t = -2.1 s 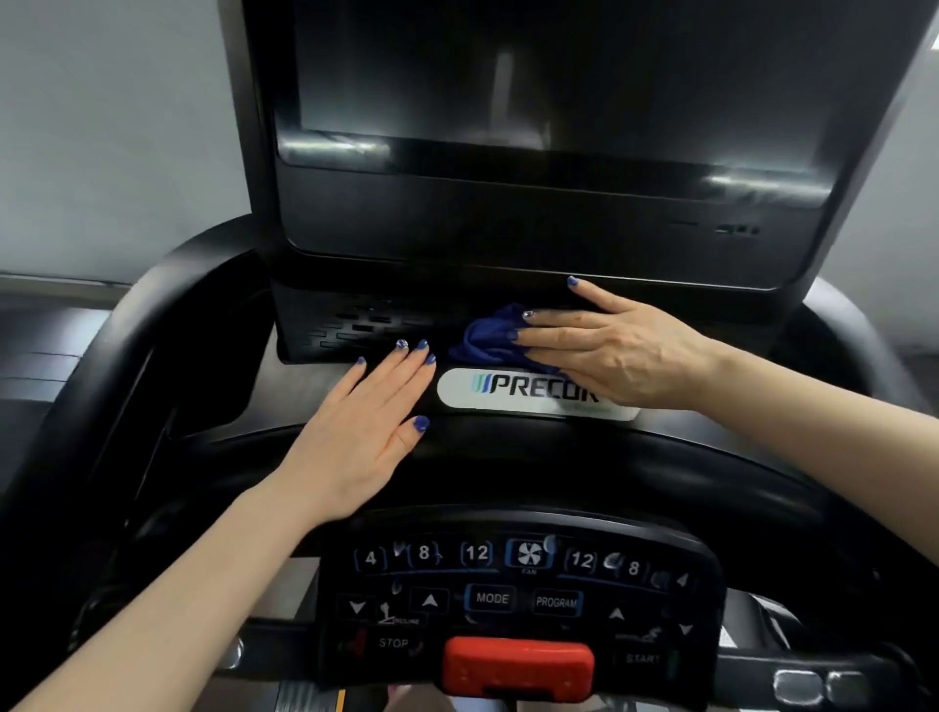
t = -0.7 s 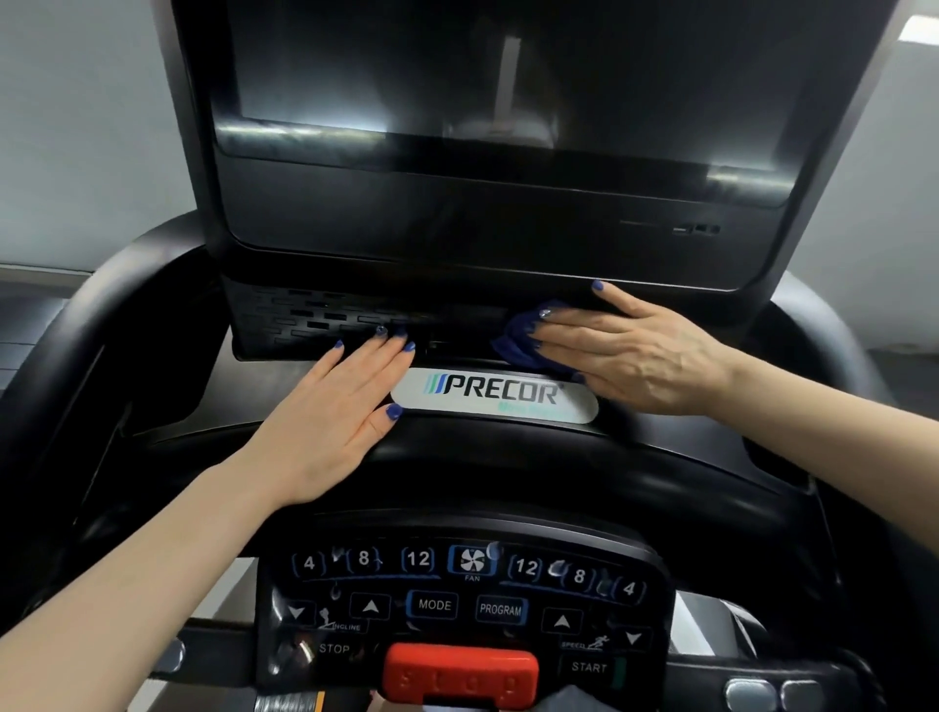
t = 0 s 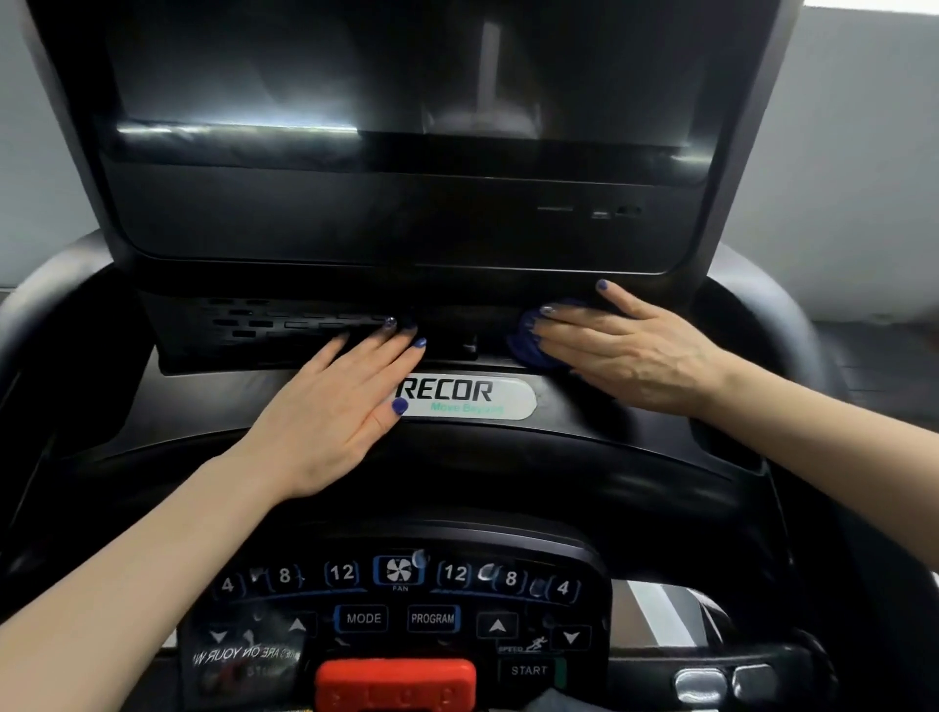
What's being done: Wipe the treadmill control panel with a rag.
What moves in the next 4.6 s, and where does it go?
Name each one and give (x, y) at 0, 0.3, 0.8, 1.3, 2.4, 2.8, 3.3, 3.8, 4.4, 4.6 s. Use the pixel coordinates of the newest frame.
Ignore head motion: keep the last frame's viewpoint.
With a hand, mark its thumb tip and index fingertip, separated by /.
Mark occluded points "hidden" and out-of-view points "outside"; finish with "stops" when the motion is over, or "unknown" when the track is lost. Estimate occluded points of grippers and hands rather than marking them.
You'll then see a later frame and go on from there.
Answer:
blue rag: (528, 341) (566, 348) (574, 349) (595, 348) (706, 197) (725, 322) (668, 330) (663, 343) (670, 345) (672, 346)
left hand: (401, 395)/(417, 340) (402, 392)/(417, 338) (400, 395)/(418, 340) (400, 396)/(419, 341) (560, 287)/(592, 229) (537, 366)/(572, 322) (604, 432)/(610, 384) (604, 434)/(618, 382) (611, 434)/(617, 385) (617, 432)/(624, 380)
right hand: (575, 349)/(539, 316) (619, 354)/(580, 322) (632, 346)/(589, 330) (653, 338)/(614, 332) (673, 258)/(708, 218) (724, 373)/(733, 332) (673, 351)/(668, 316) (674, 325)/(654, 302) (679, 361)/(663, 332) (682, 356)/(663, 329)

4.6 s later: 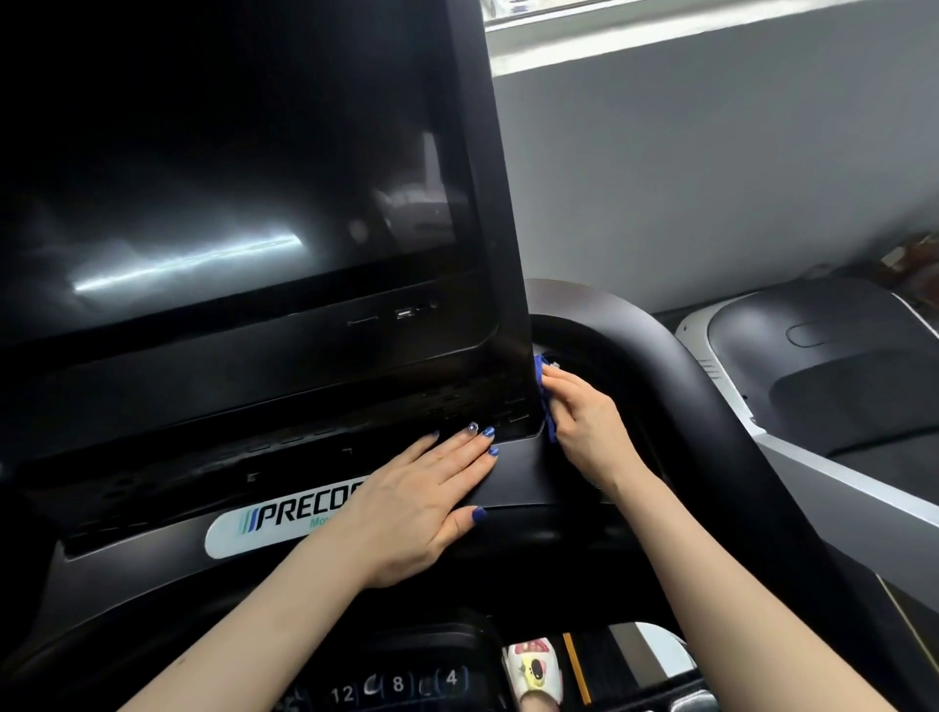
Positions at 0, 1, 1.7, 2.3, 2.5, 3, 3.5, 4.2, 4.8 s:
blue rag: (543, 391) (498, 305) (498, 233) (491, 214) (484, 155) (475, 157) (469, 71) (461, 18) outside
left hand: (482, 501)/(492, 442) (436, 418)/(451, 368) (445, 181)/(467, 108) (427, 125)/(461, 52) (423, 113)/(457, 40) (407, 63)/outside (393, 23)/outside outside outside
right hand: (553, 398)/(531, 377) (501, 340)/(505, 300) (495, 262)/(515, 215) (494, 245)/(506, 197) (483, 180)/(502, 131) (476, 189)/(489, 135) (471, 94)/(484, 43) (462, 45)/outside outside

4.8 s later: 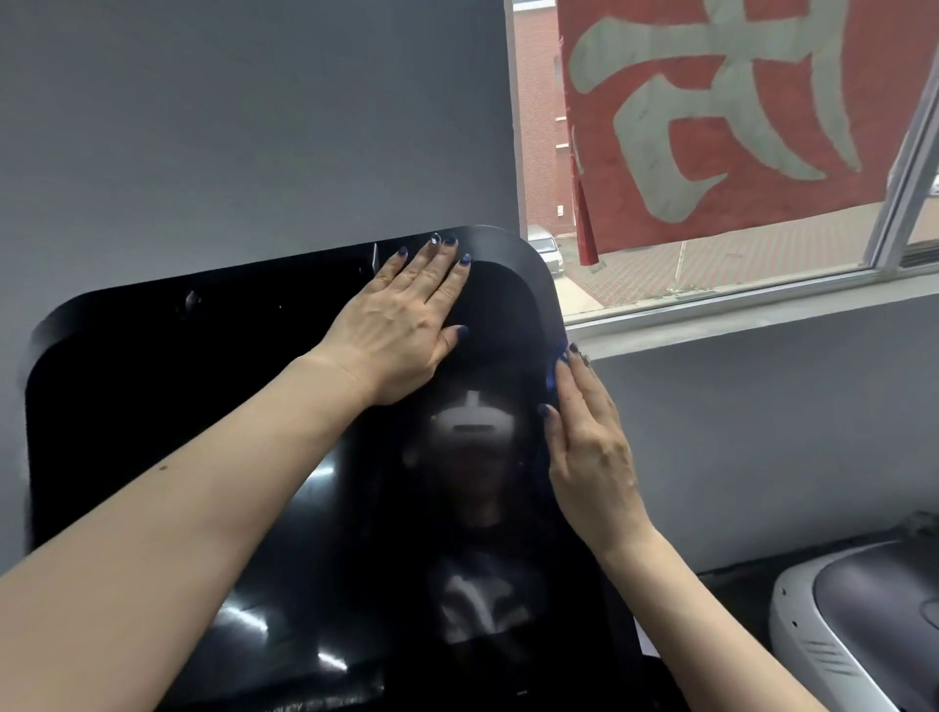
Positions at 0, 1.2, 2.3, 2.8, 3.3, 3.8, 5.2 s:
blue rag: (552, 382) (512, 255) (496, 242) (467, 243) (453, 240) (405, 243) (275, 271)
left hand: (461, 315)/(459, 245) (466, 321)/(461, 249) (318, 320)/(307, 252) (317, 316)/(308, 254) (328, 313)/(306, 244) (326, 314)/(303, 244) (158, 363)/(132, 285)
right hand: (550, 403)/(563, 358) (518, 284)/(519, 246) (500, 243)/(500, 223) (473, 245)/(463, 217) (479, 276)/(462, 240) (415, 240)/(415, 230) (289, 283)/(277, 261)

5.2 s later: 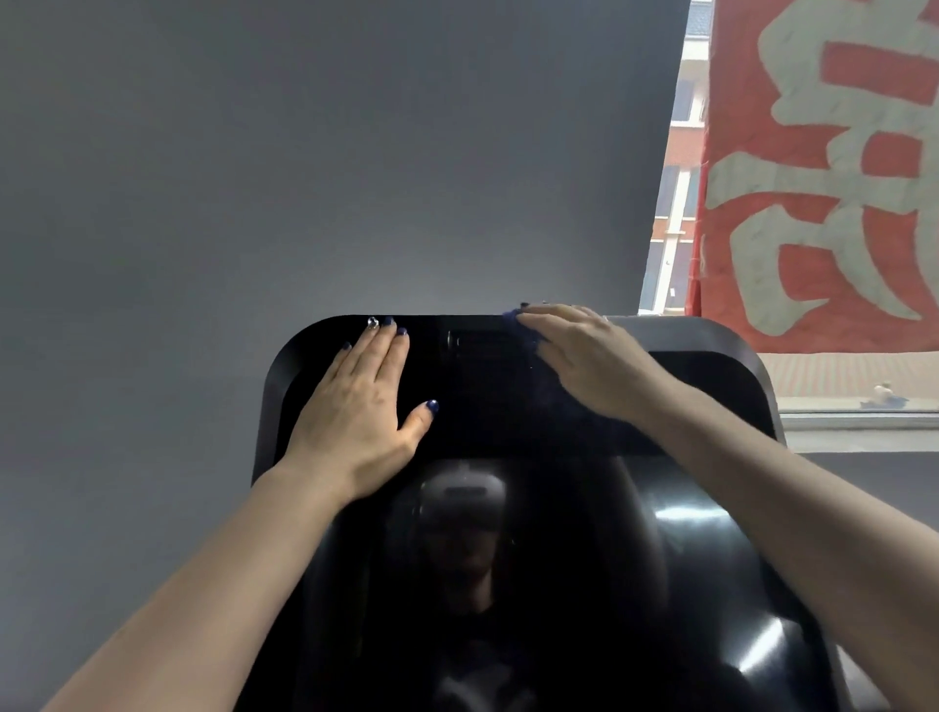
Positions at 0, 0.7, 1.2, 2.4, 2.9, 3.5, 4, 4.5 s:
blue rag: (521, 327) (465, 337) (485, 325) (409, 327) (361, 322) (360, 325) (308, 332) (266, 370)
left hand: (432, 396)/(400, 318) (432, 398)/(400, 317) (428, 403)/(399, 320) (285, 449)/(272, 377) (279, 452)/(270, 385) (273, 491)/(259, 424) (275, 536)/(269, 469) (274, 579)/(262, 510)
right hand: (537, 341)/(520, 318) (482, 377)/(478, 322) (505, 381)/(502, 320) (419, 344)/(431, 334) (355, 326)/(376, 309) (368, 328)/(369, 309) (304, 327)/(328, 322) (275, 380)/(276, 361)

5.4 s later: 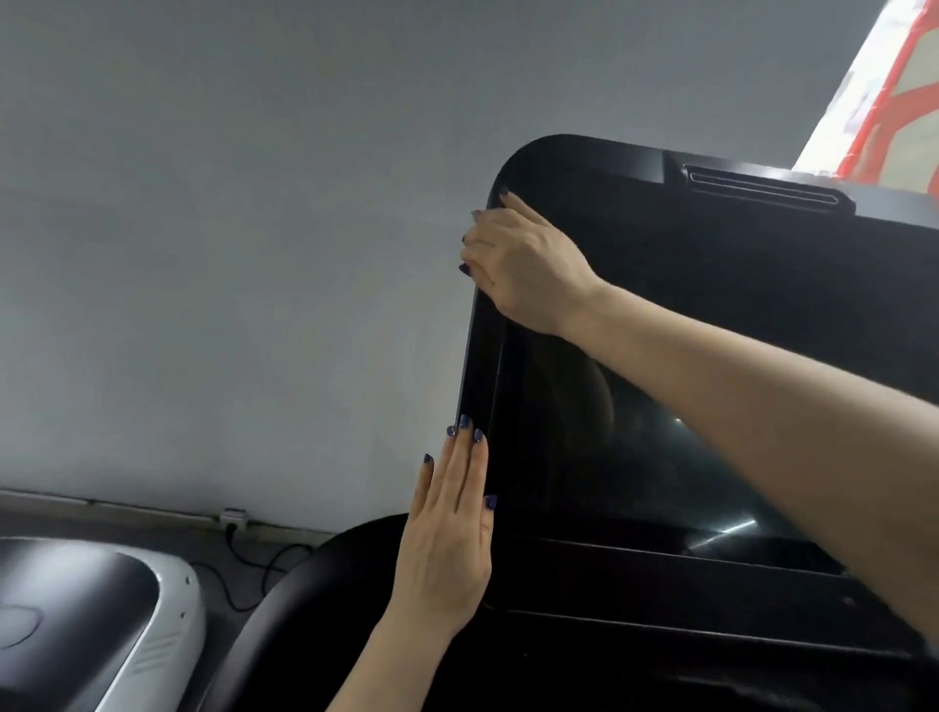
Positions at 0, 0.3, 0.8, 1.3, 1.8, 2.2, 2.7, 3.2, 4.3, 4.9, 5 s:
blue rag: hidden hidden (458, 375) hidden hidden hidden hidden hidden outside outside outside
left hand: (486, 496)/(474, 433) (474, 554)/(465, 483) (460, 621)/(457, 548) (456, 671)/(446, 594) outside/(399, 685) outside/(340, 690) outside/(297, 664) outside/(283, 667) outside outside outside
right hand: (471, 264)/(482, 264) (468, 321)/(481, 318) (465, 377)/(460, 354) (453, 478)/(456, 460) (450, 520)/(453, 521) (421, 609)/(427, 599) (354, 611)/(375, 605) (394, 639)/(405, 598) outside outside outside

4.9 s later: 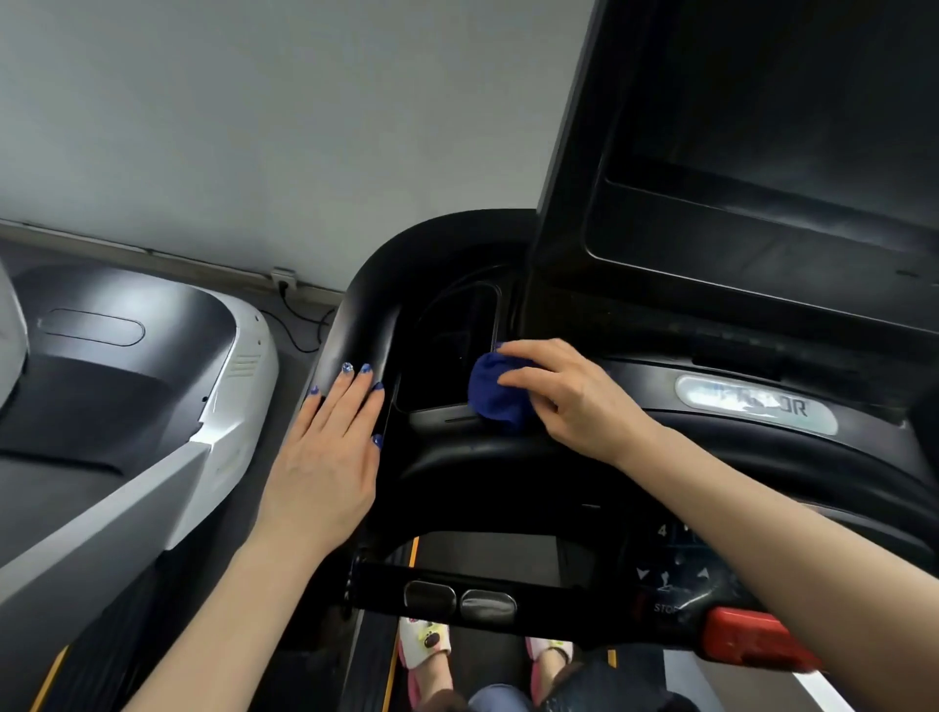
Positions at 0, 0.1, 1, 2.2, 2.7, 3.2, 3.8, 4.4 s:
blue rag: (499, 389) (527, 369) (436, 413) (425, 466) (444, 468) (477, 471) (500, 386) (517, 349)
left hand: (368, 436)/(372, 389) (369, 435)/(373, 388) (353, 460)/(348, 405) (349, 464)/(345, 406) (346, 464)/(344, 407) (350, 465)/(343, 411) (483, 474)/(461, 421) (486, 478)/(469, 421)
right hand: (535, 383)/(506, 380) (551, 378)/(530, 379) (456, 437)/(435, 407) (454, 499)/(420, 506) (468, 502)/(442, 508) (506, 508)/(494, 526) (543, 423)/(509, 415) (549, 393)/(528, 384)

